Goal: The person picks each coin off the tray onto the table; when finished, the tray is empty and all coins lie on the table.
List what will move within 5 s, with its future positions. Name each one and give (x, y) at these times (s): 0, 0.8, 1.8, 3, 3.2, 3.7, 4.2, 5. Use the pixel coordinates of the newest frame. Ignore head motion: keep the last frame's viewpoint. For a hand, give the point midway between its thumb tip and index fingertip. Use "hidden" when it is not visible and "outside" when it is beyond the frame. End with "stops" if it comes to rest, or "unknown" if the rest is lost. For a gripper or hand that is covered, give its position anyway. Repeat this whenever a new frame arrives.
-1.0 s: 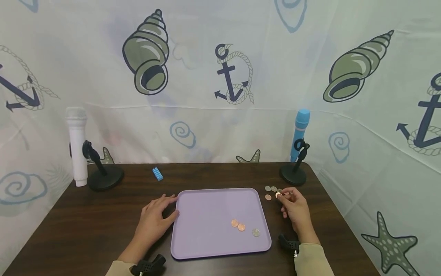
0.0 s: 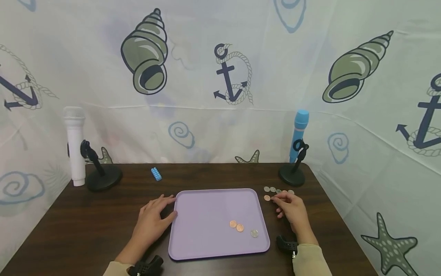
copper coin: (233, 224) (233, 224) (233, 224) (233, 224) (233, 224) (232, 226) (233, 223) (278, 200)
right hand: (267, 197) (268, 198) (274, 192) (228, 221) (227, 223) (226, 225) (228, 224) (272, 196)

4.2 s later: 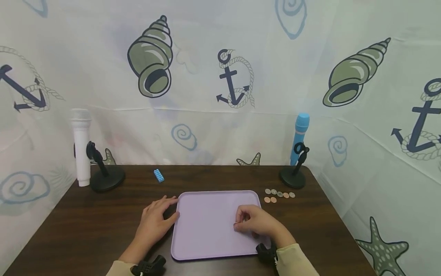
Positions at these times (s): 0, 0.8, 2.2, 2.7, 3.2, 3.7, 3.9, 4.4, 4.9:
copper coin: (235, 225) (279, 202) stops
right hand: (230, 225) (274, 197) (278, 200) stops

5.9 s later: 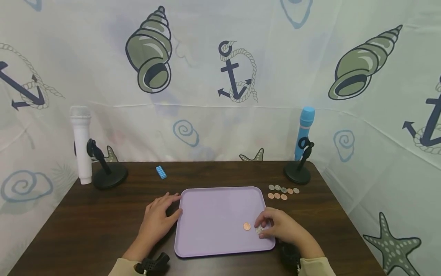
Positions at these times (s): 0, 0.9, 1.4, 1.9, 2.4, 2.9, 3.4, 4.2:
silver coin: (260, 231) (277, 207) (296, 200) (297, 203) (297, 203) (294, 205) (292, 200) (291, 199)
right hand: (252, 231) (272, 206) (290, 197) (292, 198) (293, 199) (288, 203) (287, 200) (285, 200)

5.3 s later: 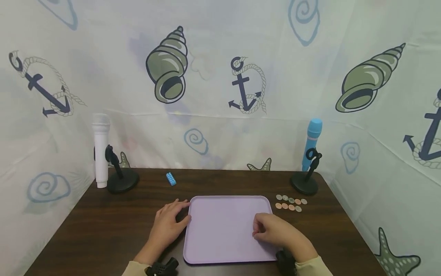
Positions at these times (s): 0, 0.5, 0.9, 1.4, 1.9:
copper coin: (254, 233) (275, 216) (303, 207) stops
right hand: (250, 233) (268, 214) (296, 205) (300, 206) (300, 208)

